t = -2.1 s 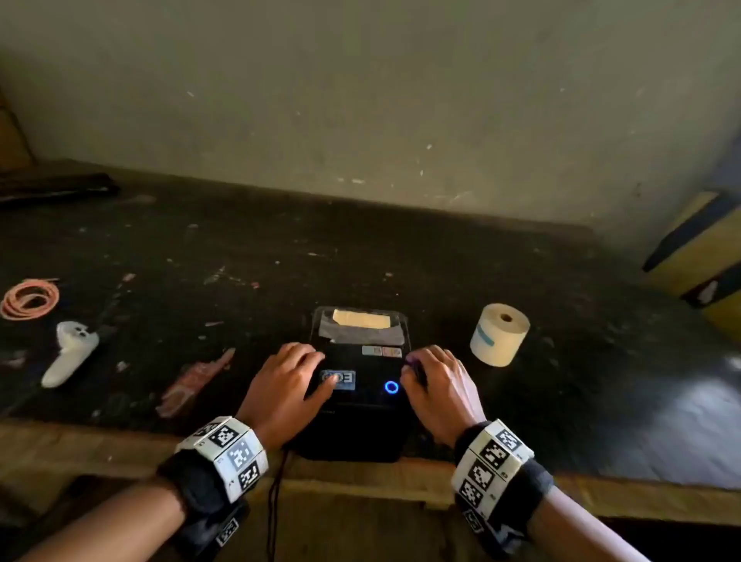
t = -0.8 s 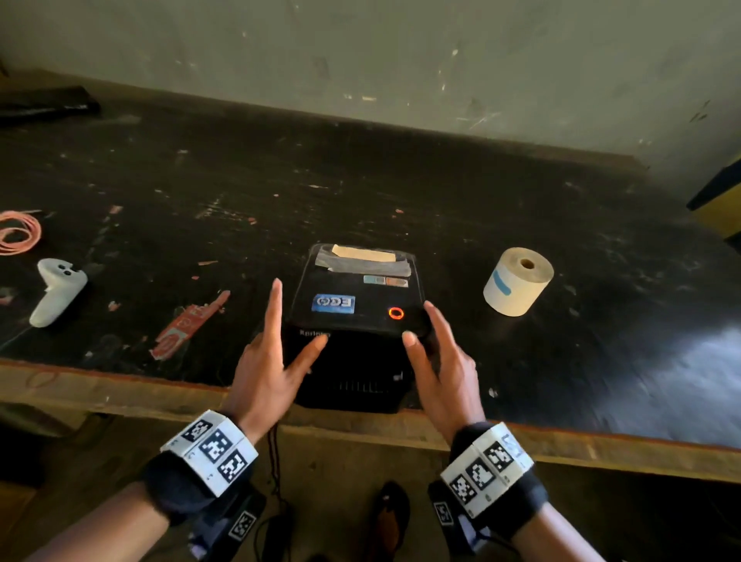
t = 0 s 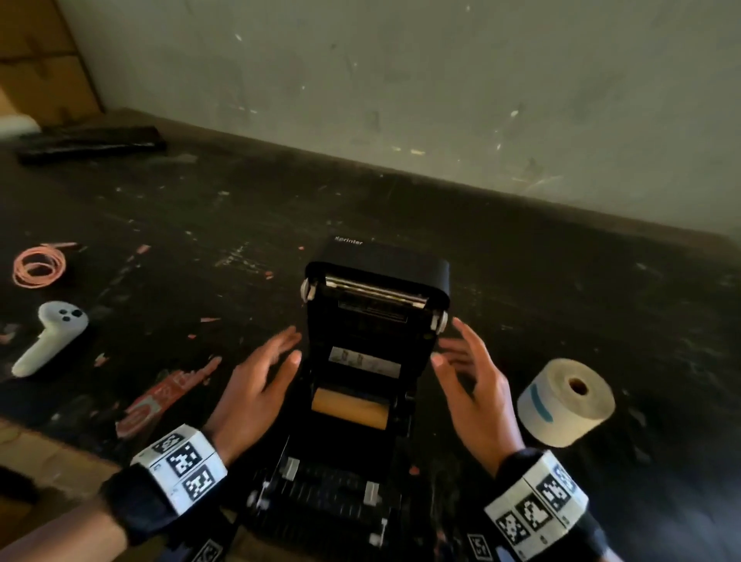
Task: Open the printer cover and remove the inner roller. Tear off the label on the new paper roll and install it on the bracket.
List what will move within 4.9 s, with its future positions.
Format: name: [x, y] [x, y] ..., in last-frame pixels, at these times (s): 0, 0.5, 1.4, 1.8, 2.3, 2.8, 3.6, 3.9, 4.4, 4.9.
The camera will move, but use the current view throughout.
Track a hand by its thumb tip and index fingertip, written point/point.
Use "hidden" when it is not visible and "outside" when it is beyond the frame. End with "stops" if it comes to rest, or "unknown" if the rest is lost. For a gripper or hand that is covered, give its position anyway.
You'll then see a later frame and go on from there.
brown cardboard core: [350, 408] [349, 409] [599, 486] [640, 514] [620, 514] [570, 456] [570, 498] stops
black roll spindle with end plate: hidden [388, 417] [662, 509] [702, 537] [674, 532] [671, 516] hidden hidden hidden hidden
black detachable end plate: hidden [309, 395] [557, 445] hidden hidden hidden hidden hidden hidden hidden
white paper roll: [565, 402] [565, 402] [565, 402] [565, 402] [565, 402] [565, 402] [565, 402] [558, 400] [609, 416] [578, 426]
blue tape strip: [540, 403] [540, 403] [540, 403] [540, 403] [540, 403] [540, 403] [540, 403] [542, 414] [607, 410] [595, 430]
left hand: [300, 354]/[302, 324] [313, 418]/[319, 382] [559, 461]/[549, 427] [509, 463]/[499, 445] [554, 455]/[534, 456] [548, 437]/[549, 432] [549, 424]/[524, 405] [544, 394]/[538, 398] [599, 399]/[594, 385] [591, 431]/[587, 401]
right hand: [433, 360]/[452, 315] [374, 448]/[385, 393] [659, 511]/[642, 483] [700, 529]/[692, 545] [671, 525]/[661, 535] [705, 526]/[709, 551] [632, 481]/[624, 446] [579, 426]/[567, 377] [650, 454]/[656, 388] [624, 473]/[626, 412]

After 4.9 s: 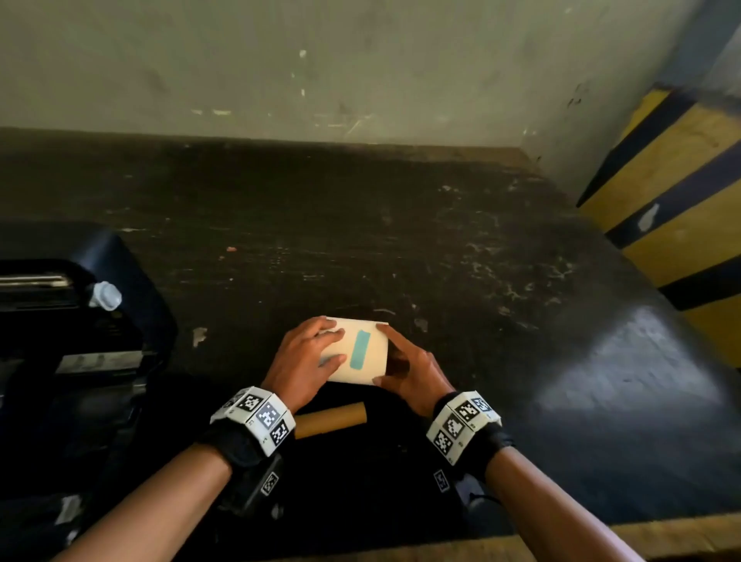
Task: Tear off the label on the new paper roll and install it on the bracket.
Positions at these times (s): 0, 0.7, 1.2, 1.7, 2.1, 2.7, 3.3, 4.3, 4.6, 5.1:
black roll spindle with end plate: hidden hidden hidden [364, 454] [364, 454] [374, 417] [410, 381] [380, 343] stops
white paper roll: [354, 351] [338, 359] [339, 353] [339, 351] [339, 353] [338, 354] [336, 354] [339, 345] stops
blue tape strip: [360, 350] [344, 368] [356, 386] [435, 440] [435, 437] [438, 454] [438, 454] hidden hidden hidden
left hand: [345, 353]/[343, 326] [328, 375]/[326, 351] [327, 362]/[327, 340] [325, 363]/[323, 340] [325, 367]/[324, 342] [316, 372]/[324, 335] [312, 372]/[322, 334] [324, 355]/[326, 313] [324, 354]/[325, 314] [267, 395]/[264, 364]
right hand: [379, 381]/[380, 325] [352, 359]/[350, 349] [361, 374]/[359, 371] [435, 437]/[432, 428] [433, 453]/[427, 413] [398, 422]/[409, 417] [430, 395]/[448, 396] [380, 353]/[374, 345] [356, 334]/[361, 312] [356, 343]/[361, 317]

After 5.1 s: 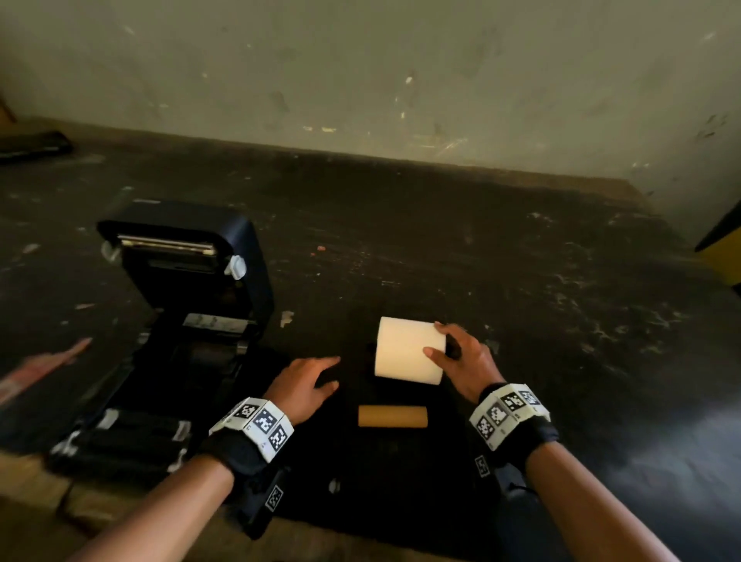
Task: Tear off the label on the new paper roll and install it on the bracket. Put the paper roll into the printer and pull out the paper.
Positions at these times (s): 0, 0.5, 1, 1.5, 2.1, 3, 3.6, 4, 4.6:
black roll spindle with end plate: [449, 350] [450, 352] [450, 351] [449, 350] [449, 350] [449, 355] [316, 343] [192, 341] [206, 353]
black detachable end plate: hidden hidden [335, 368] [370, 342] [371, 348] [371, 353] [200, 344] [76, 341] [109, 349]
white paper roll: [410, 350] [409, 353] [409, 350] [409, 350] [409, 350] [409, 354] [255, 343] [126, 343] [150, 352]
left hand: [340, 380]/[339, 352] [322, 418]/[311, 401] [341, 379]/[331, 383] [363, 356]/[369, 332] [367, 362]/[378, 327] [392, 367]/[388, 326] [222, 361]/[227, 298] [93, 361]/[110, 304] [117, 368]/[139, 318]
right hand: [427, 349]/[434, 326] [426, 354]/[434, 329] [426, 351]/[434, 327] [425, 350]/[433, 327] [426, 350]/[433, 326] [418, 364]/[430, 330] [263, 357]/[295, 307] [135, 352]/[168, 305] [154, 364]/[190, 322]

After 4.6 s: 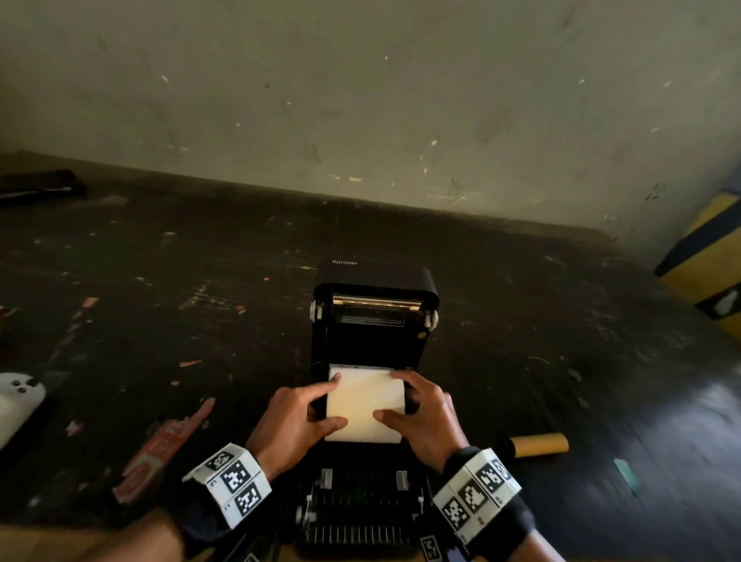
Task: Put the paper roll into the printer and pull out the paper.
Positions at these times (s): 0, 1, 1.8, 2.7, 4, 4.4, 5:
left hand: [349, 423]/[340, 372] [347, 434]/[348, 400] [340, 449]/[331, 443] [335, 458]/[327, 449] [333, 459]/[323, 452] [333, 455]/[322, 446] [334, 459]/[330, 442]
right hand: [375, 415]/[387, 372] [389, 433]/[395, 391] [398, 450]/[400, 439] [395, 456]/[412, 428] [397, 459]/[409, 429] [396, 462]/[407, 427] [395, 459]/[405, 417]

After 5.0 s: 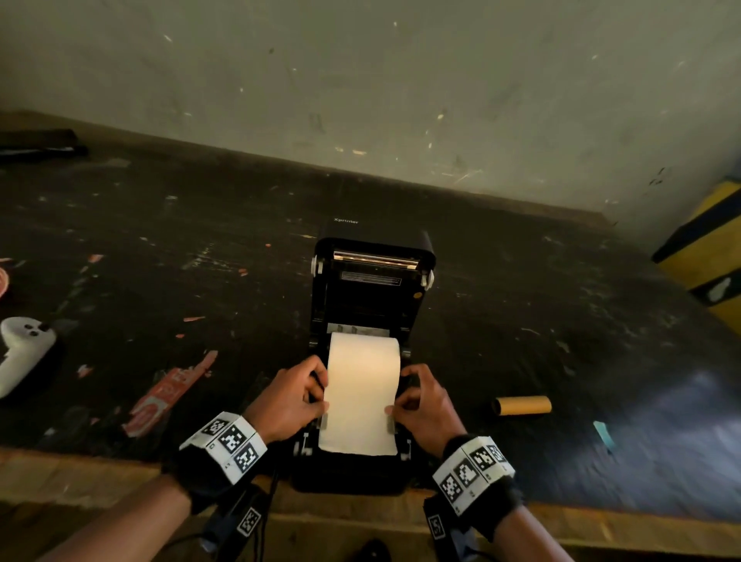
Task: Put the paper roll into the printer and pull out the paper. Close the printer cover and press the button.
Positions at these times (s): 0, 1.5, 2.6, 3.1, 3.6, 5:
black printer cover: [373, 268] [373, 268] [373, 268] [375, 262] [377, 304] [364, 388]
left hand: [331, 403]/[328, 387] [339, 460]/[343, 454] [348, 370]/[349, 350] [351, 241]/[341, 225] [335, 306]/[319, 263] [335, 468]/[314, 381]
right hand: [388, 407]/[399, 371] [375, 466]/[372, 454] [400, 374]/[399, 349] [409, 264]/[415, 237] [421, 321]/[441, 282] [396, 472]/[408, 389]

